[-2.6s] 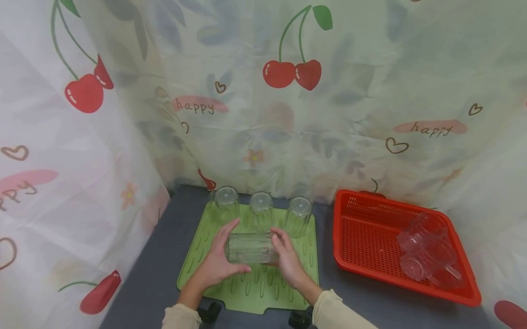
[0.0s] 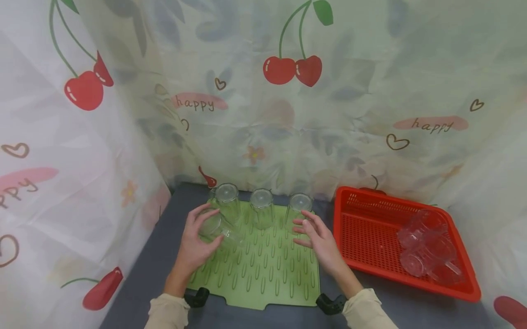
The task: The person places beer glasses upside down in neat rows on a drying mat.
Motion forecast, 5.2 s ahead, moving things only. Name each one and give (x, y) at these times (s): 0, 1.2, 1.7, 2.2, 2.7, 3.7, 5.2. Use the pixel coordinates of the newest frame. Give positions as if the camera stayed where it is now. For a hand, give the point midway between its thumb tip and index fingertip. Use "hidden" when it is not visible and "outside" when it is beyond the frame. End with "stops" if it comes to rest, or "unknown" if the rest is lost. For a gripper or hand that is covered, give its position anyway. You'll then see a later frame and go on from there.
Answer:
left hand: (222, 221) (224, 225) (222, 224) (218, 227) (215, 240) unknown
right hand: (300, 213) (337, 205) (355, 203) (373, 203) (381, 206) (395, 210) (415, 227)

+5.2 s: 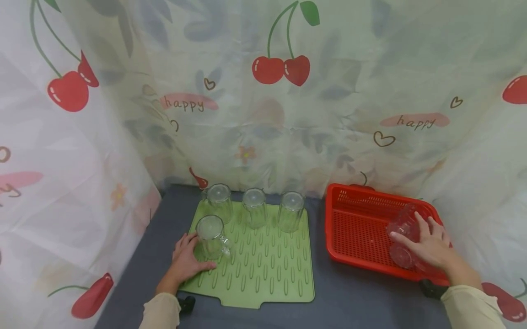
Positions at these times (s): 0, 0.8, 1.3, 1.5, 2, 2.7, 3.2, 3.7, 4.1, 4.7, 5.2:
clear glass beer mug: (414, 253) (414, 253) (414, 253) (411, 252) (412, 251) (416, 243) (412, 237) (402, 226) (397, 220) (377, 212) (368, 206)
right hand: (403, 221) (401, 229) (402, 230) (403, 230) (407, 232) (408, 229) (406, 225) (399, 216) (395, 214) (385, 206) (378, 203)

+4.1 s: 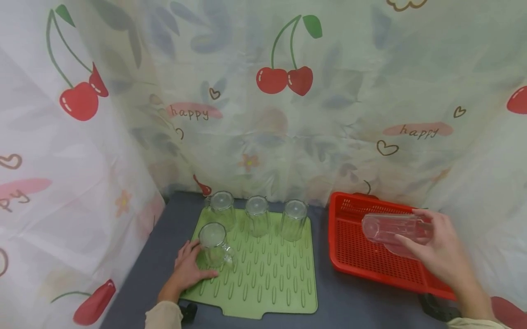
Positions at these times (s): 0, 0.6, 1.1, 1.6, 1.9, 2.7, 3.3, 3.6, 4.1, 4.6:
clear glass beer mug: (397, 228) (380, 220) (368, 214) (349, 214) (337, 214) (310, 223) (296, 230) (293, 233) (290, 236) (283, 243)
right hand: (400, 222) (389, 215) (381, 211) (364, 209) (354, 209) (325, 216) (313, 221) (309, 223) (307, 223) (301, 227)

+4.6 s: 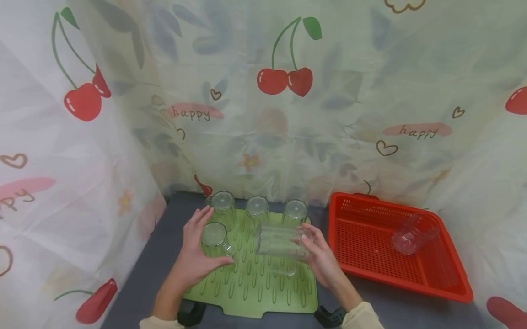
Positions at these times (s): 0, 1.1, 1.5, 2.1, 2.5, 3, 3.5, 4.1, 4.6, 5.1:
clear glass beer mug: (283, 242) (272, 248) (269, 251) (267, 251) (265, 250) (262, 245) (260, 247) stops
left hand: (225, 232) (270, 239) (271, 240) (271, 247) (269, 244) (271, 238) (273, 238) (277, 239) (275, 240) (272, 240)
right hand: (301, 227) (290, 230) (286, 234) (282, 236) (281, 234) (280, 234) (291, 232) (312, 224) (318, 223) (319, 223)

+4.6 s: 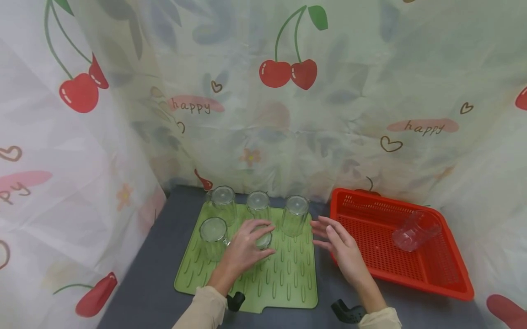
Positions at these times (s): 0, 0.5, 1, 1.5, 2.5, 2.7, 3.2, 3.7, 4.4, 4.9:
left hand: (276, 236) (273, 236) (273, 236) (274, 235) (239, 223) (229, 224) (211, 229) (207, 237) (208, 245) (212, 249)
right hand: (320, 220) (321, 220) (327, 219) (342, 217) (364, 212) (368, 212) (387, 210) (398, 208) (407, 208) (408, 206)

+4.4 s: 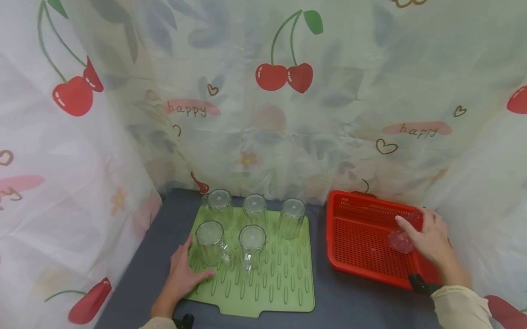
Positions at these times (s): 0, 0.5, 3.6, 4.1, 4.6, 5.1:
clear glass beer mug: (409, 235) (409, 235) (400, 237) (393, 237) (388, 227) (382, 214)
right hand: (403, 210) (404, 208) (396, 223) (393, 221) (389, 215) (384, 208)

